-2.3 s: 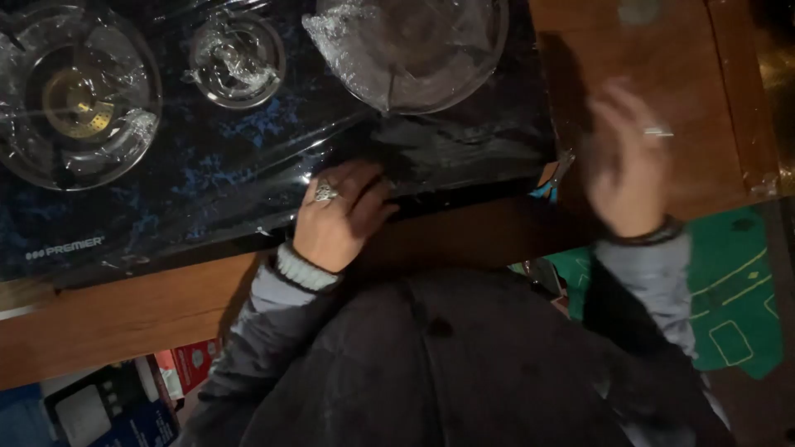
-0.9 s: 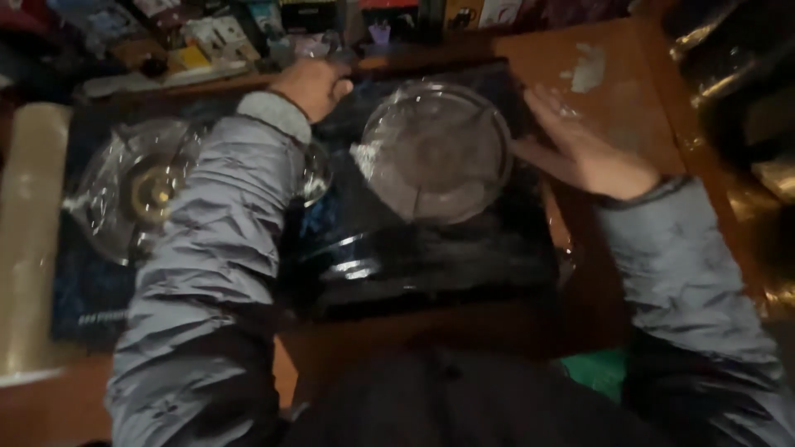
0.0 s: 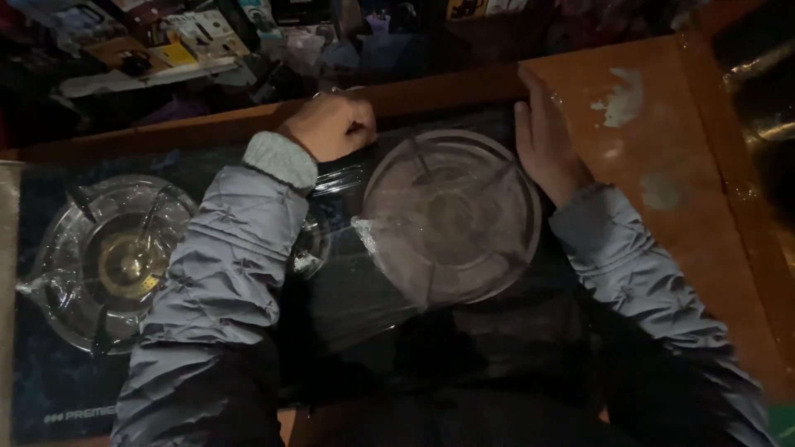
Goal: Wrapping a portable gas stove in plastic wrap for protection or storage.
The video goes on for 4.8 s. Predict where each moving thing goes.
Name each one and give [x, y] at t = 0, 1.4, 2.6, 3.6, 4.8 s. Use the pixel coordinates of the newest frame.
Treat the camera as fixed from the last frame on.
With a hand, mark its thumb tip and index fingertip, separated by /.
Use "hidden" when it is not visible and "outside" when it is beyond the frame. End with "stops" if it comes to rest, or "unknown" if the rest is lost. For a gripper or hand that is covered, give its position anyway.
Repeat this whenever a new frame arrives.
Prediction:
clear plastic wrap sheet: [311, 261] [334, 244] [338, 243] [281, 257] [263, 274]
left hand: [363, 137]/[370, 132] [439, 89]/[433, 91] [493, 84]/[478, 91] [498, 89]/[500, 65] [484, 95]/[478, 82]
right hand: [521, 104]/[524, 69] [542, 88]/[568, 41] [525, 93]/[556, 52] [530, 93]/[552, 60] [507, 107]/[519, 80]

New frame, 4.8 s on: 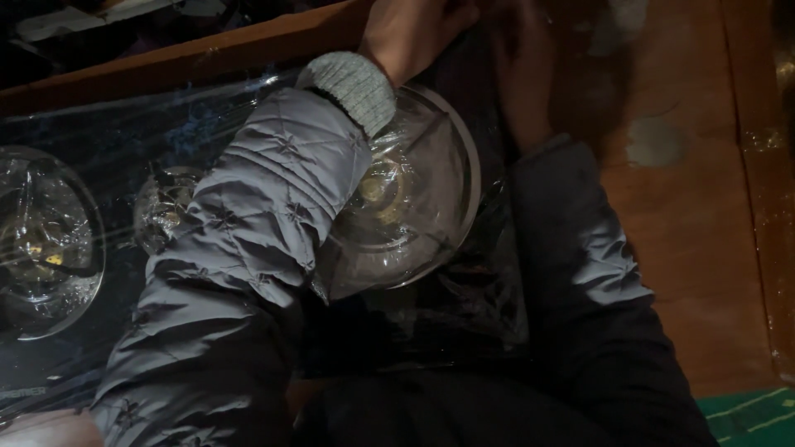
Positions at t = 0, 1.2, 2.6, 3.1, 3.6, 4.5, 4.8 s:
clear plastic wrap sheet: [230, 223] [250, 219] [243, 220] [242, 220] [251, 217] [250, 228] [253, 235]
left hand: [468, 14]/outside [398, 13]/[399, 27] unknown
right hand: [500, 29]/outside [475, 81]/[473, 51] [505, 65]/[497, 41] [499, 66]/[491, 43] [494, 60]/[492, 41] [487, 73]/[495, 36] [492, 76]/[495, 29]

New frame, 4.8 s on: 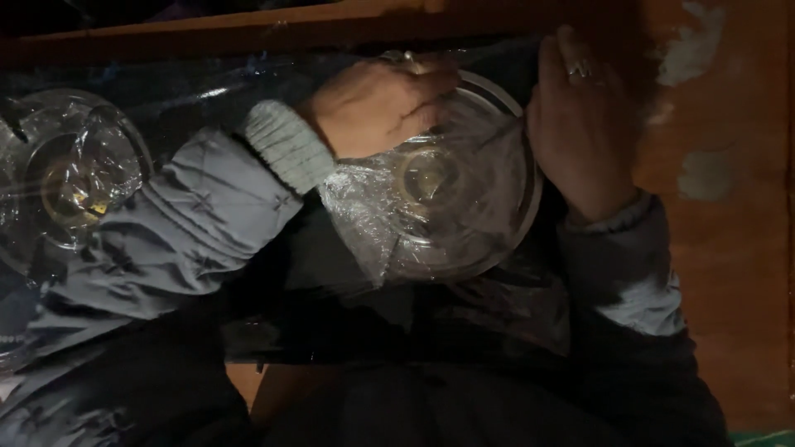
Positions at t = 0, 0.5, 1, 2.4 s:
clear plastic wrap sheet: [267, 199] [283, 212] [247, 193] [291, 137]
left hand: [437, 108]/[440, 85] [455, 147]/[464, 82] [538, 122]/[525, 36] unknown
right hand: [541, 87]/[556, 40] [544, 92]/[556, 35] [524, 113]/[540, 53] [507, 235]/[570, 170]

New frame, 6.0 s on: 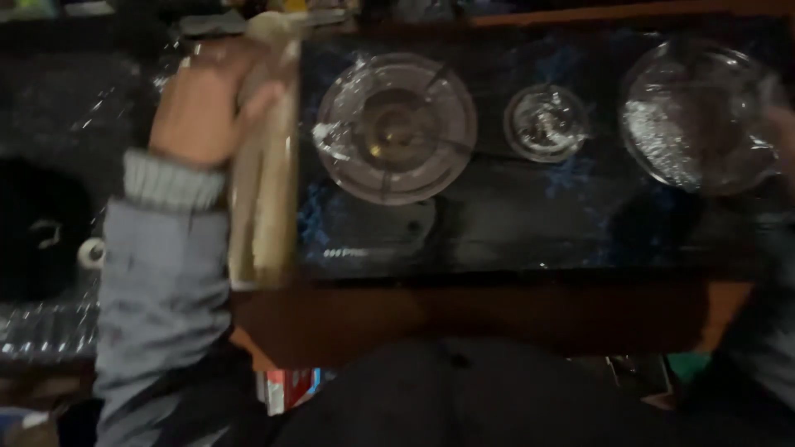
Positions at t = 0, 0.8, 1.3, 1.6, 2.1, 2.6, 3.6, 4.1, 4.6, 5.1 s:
clear plastic wrap sheet: [540, 149] [559, 182] [554, 179] [561, 178] [559, 172] [565, 180] [565, 186] [568, 190] [567, 195] [572, 195]
left hand: [278, 95]/[265, 57] [327, 42]/[318, 32] [360, 38]/[355, 38] [362, 29]/[357, 33] [374, 36]/[357, 39] [376, 45]/[366, 35] [347, 33]/[352, 28] [351, 40]/[347, 37] [368, 46]/[353, 42] [373, 43]/[360, 40]

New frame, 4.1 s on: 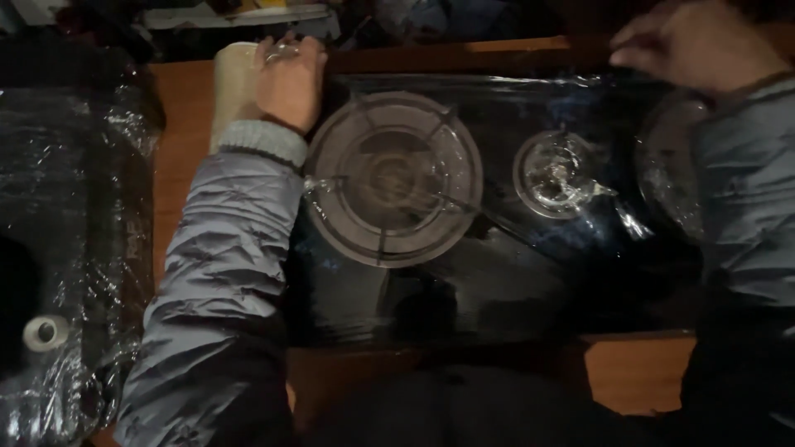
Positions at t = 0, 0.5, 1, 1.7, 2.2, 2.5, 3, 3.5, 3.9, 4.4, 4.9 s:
left hand: [320, 56]/[315, 53] [337, 61]/[322, 58] [342, 59]/[329, 55] [347, 68]/[331, 65] [347, 69]/[331, 67] [350, 72]/[336, 68] [355, 80]/[348, 72] [355, 79]/[347, 73] [354, 82]/[346, 75] [342, 65]/[335, 58] [343, 70]/[335, 55]
right hand: [622, 55]/[628, 38] [603, 88]/[599, 79] [609, 83]/[605, 76] [612, 90]/[610, 88] [614, 83]/[613, 80] [613, 76]/[615, 73] [602, 88]/[606, 84] [606, 78]/[609, 75] [610, 56]/[616, 53] [618, 52]/[626, 45] [610, 57]/[628, 53]

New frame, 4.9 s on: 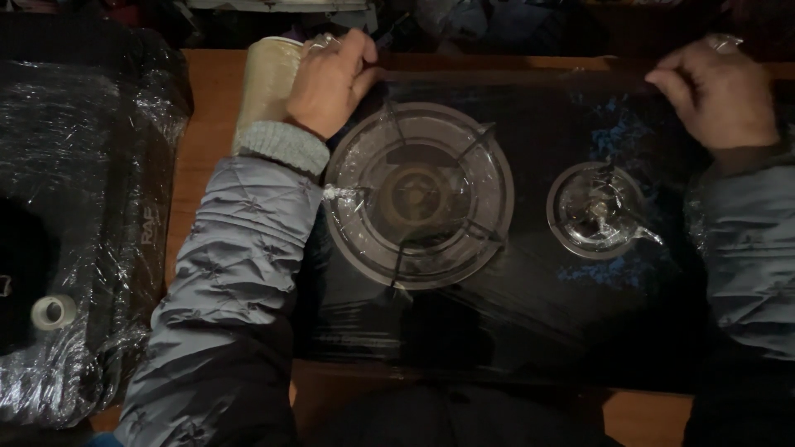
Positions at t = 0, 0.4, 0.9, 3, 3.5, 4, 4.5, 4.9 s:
clear plastic wrap sheet: [579, 226] [579, 225] [581, 225] [513, 296] [513, 296] [533, 336] [547, 345] [566, 343]
left hand: [373, 72]/[366, 57] [356, 71]/[348, 64] [355, 61]/[346, 60] [306, 241]/[291, 169] [534, 255]/[524, 170] [619, 195]/[580, 108] [639, 209]/[592, 118] [664, 264]/[625, 164]
right hand: [655, 82]/[675, 80] [657, 80]/[672, 78] [684, 69]/[694, 66] [777, 77]/[766, 19] [751, 103]/[757, 52] [727, 103]/[722, 83] [735, 95]/[738, 82] [752, 86]/[753, 78]

